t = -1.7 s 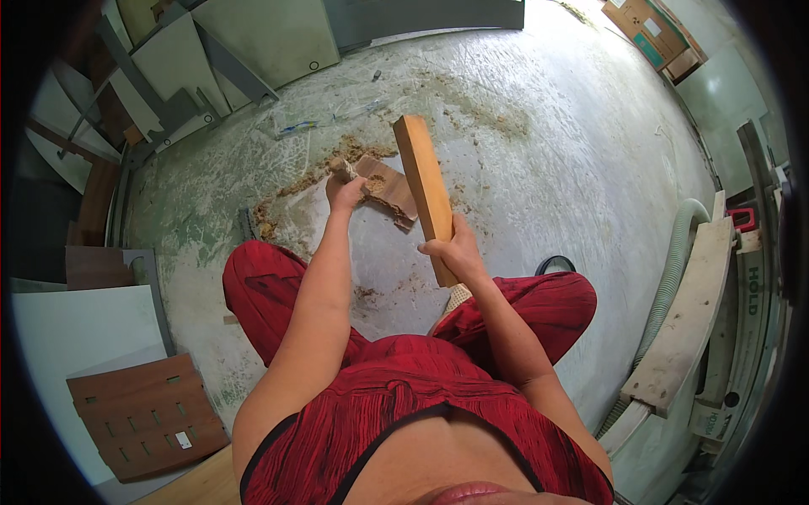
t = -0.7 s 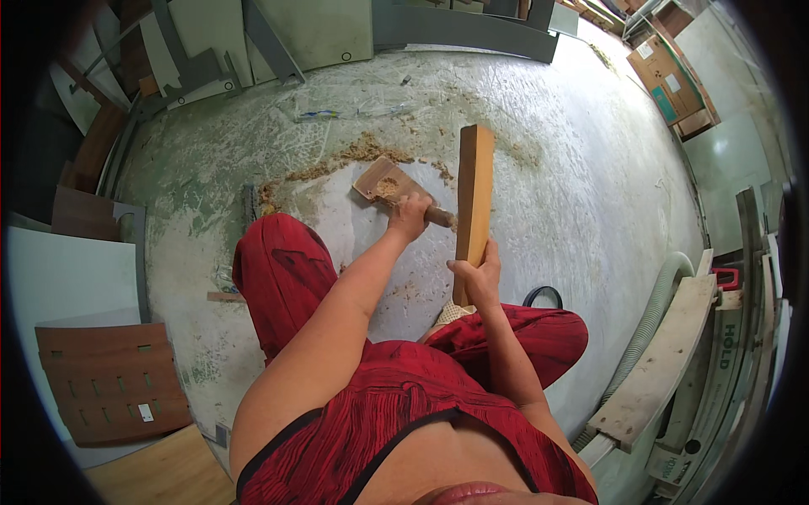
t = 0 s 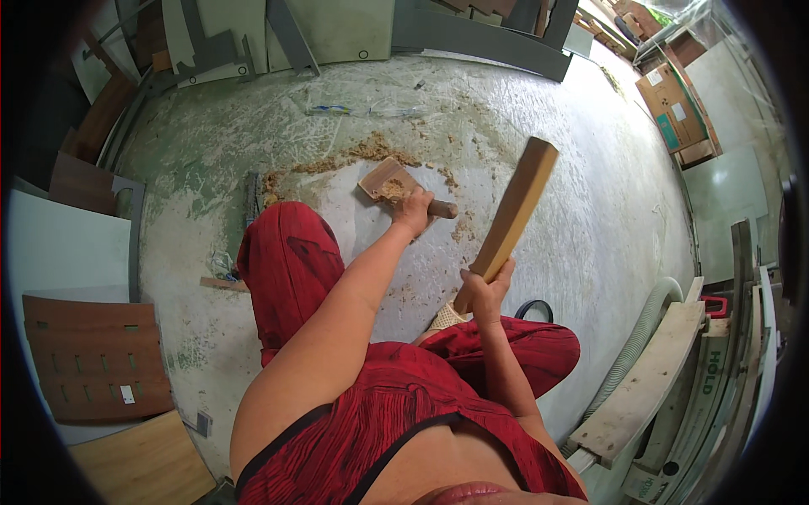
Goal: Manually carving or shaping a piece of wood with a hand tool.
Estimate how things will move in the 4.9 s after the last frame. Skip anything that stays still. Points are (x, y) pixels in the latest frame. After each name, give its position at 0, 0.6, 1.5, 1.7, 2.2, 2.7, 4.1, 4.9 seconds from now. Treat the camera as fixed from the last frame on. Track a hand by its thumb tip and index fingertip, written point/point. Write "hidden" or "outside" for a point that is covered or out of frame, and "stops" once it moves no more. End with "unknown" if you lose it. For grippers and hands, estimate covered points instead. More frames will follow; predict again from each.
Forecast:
long rectangular wooden block: (512, 221) (464, 236) (455, 230) (461, 228) (464, 241) (441, 253) (467, 197) (425, 202)
wooden-handled chisel: (429, 206) (429, 205) (423, 201) (423, 204) (411, 193) (352, 166) (388, 176) hidden
left hand: (430, 211)/(431, 201) (433, 212)/(431, 200) (423, 201)/(424, 196) (424, 206)/(425, 198) (414, 205)/(415, 191) (370, 167)/(362, 167) (398, 187)/(394, 171) (407, 183)/(407, 174)
right hand: (463, 272)/(484, 258) (448, 282)/(466, 262) (443, 277)/(463, 256) (446, 275)/(462, 258) (448, 267)/(460, 260) (427, 279)/(455, 267) (441, 261)/(474, 234) (429, 270)/(452, 234)

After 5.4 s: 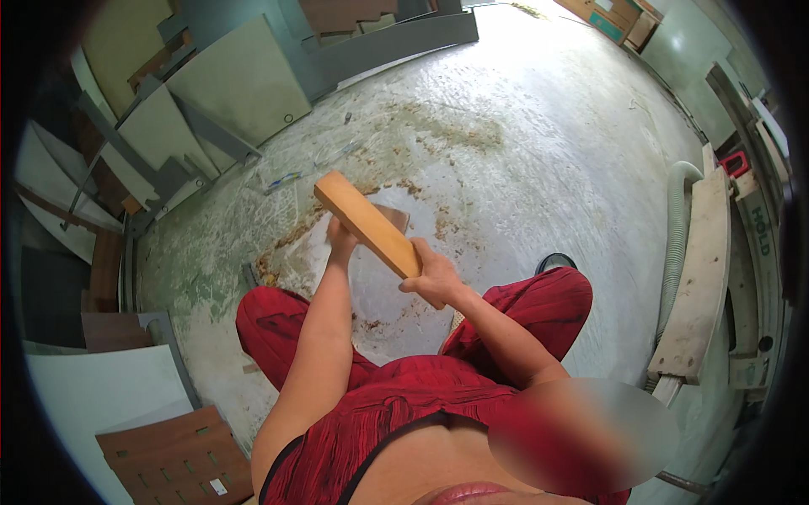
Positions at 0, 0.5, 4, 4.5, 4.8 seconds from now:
long rectangular wooden block: (369, 227) (425, 232) (419, 250) stops
wooden-handled chisel: hidden (337, 190) (455, 148) stops
left hand: (361, 216)/(357, 209) (362, 192)/(355, 185) unknown
right hand: (406, 284)/(413, 246) (415, 266)/(437, 248) (447, 139)/(442, 134) (442, 138)/(434, 133) (447, 142)/(440, 137)

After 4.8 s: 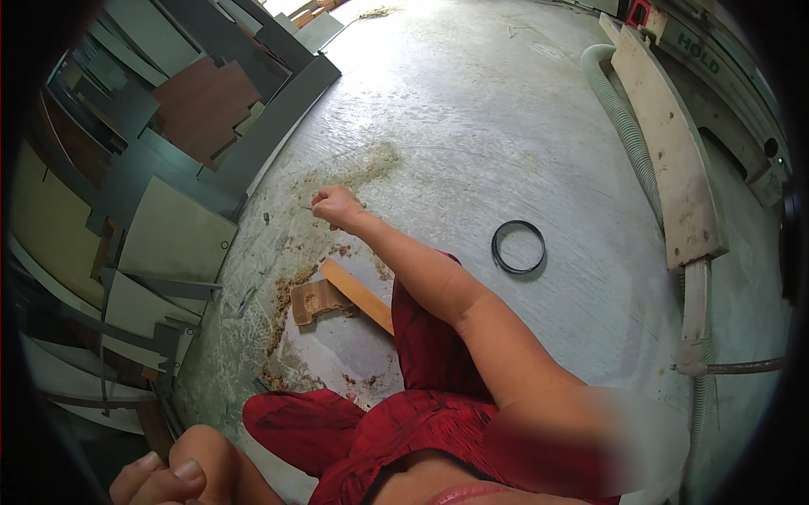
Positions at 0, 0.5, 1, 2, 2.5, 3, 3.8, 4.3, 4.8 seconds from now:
wooden-handled chisel: (329, 210) (304, 233) (298, 309) (281, 305) (284, 302) (287, 302) (288, 301) (282, 307) (273, 310)
right hand: (320, 209)/(316, 206) (301, 244)/(297, 232) (299, 306)/(295, 290) (300, 301)/(300, 285) (328, 301)/(325, 290) (338, 303)/(332, 288) (344, 304)/(340, 293) (352, 296)/(347, 278) (376, 319)/(382, 284)

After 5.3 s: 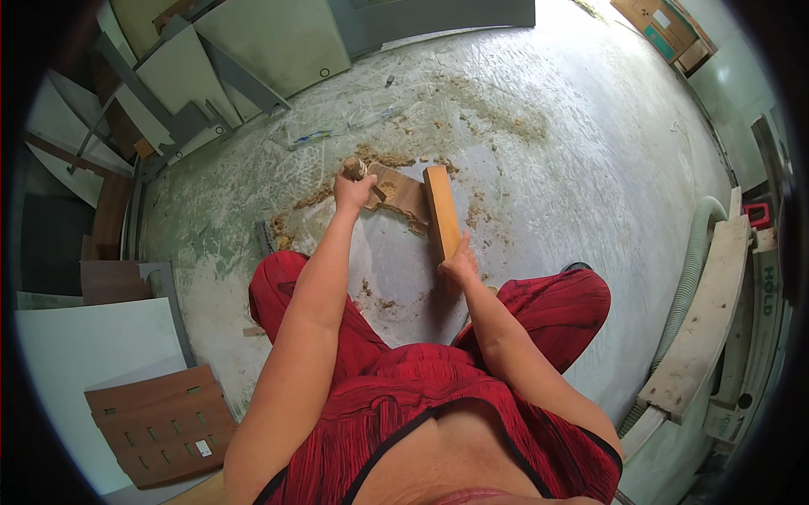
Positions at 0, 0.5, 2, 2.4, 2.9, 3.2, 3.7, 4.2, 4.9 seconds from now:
long rectangular wooden block: (444, 220) (427, 158) (434, 172) (424, 179) (395, 188) (402, 196) (405, 200) (432, 186) (384, 182)
wooden-handled chisel: (360, 179) (369, 172) (366, 165) (374, 169) hidden hidden hidden (374, 170) (366, 181)
left hand: (371, 175)/(364, 176) (384, 176)/(370, 163) (381, 174)/(371, 168) (390, 178)/(382, 170) (398, 175)/(393, 167) (400, 181)/(393, 170) (399, 180)/(394, 169) (392, 182)/(380, 170) (385, 179)/(379, 172)
right hand: (442, 268)/(467, 234) (429, 220)/(441, 197) (441, 238)/(454, 190) (438, 242)/(454, 192) (429, 255)/(442, 208) (436, 256)/(447, 210) (439, 259)/(449, 216) (446, 247)/(461, 198) (423, 255)/(437, 202)

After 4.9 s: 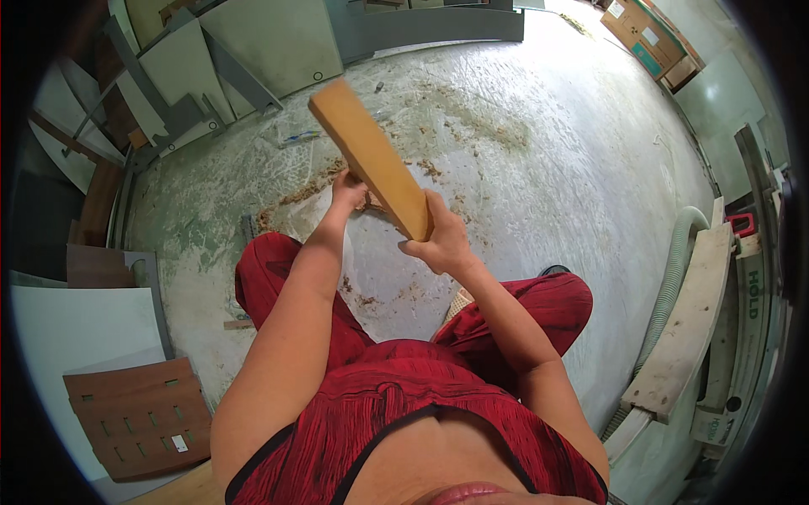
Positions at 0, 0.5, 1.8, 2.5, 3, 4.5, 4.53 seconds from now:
long rectangular wooden block: (373, 162) (398, 173) (375, 183) (418, 166) (412, 157) (390, 178) (393, 184)
wooden-handled chisel: (354, 181) (361, 170) hidden (344, 168) (369, 173) (363, 178) (366, 181)
right hand: (405, 245)/(420, 196) (420, 244)/(435, 202) (405, 246)/(414, 207) (426, 231)/(439, 193) (426, 234)/(445, 188) (421, 244)/(434, 201) (423, 248)/(433, 208)

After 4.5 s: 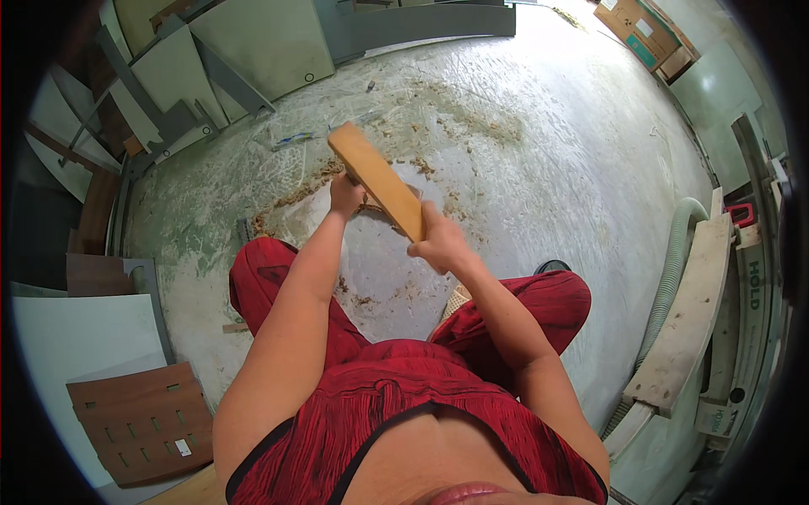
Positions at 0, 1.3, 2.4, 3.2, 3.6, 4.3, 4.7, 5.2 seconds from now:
long rectangular wooden block: (379, 183) (395, 147) (408, 172) (372, 185) (376, 184) (398, 164) (379, 179) (375, 182)
right hand: (412, 247)/(421, 205) (410, 231)/(427, 179) (418, 232)/(436, 191) (409, 249)/(417, 207) (406, 250)/(419, 214) (417, 230)/(432, 188) (410, 243)/(421, 203) (407, 247)/(419, 206)

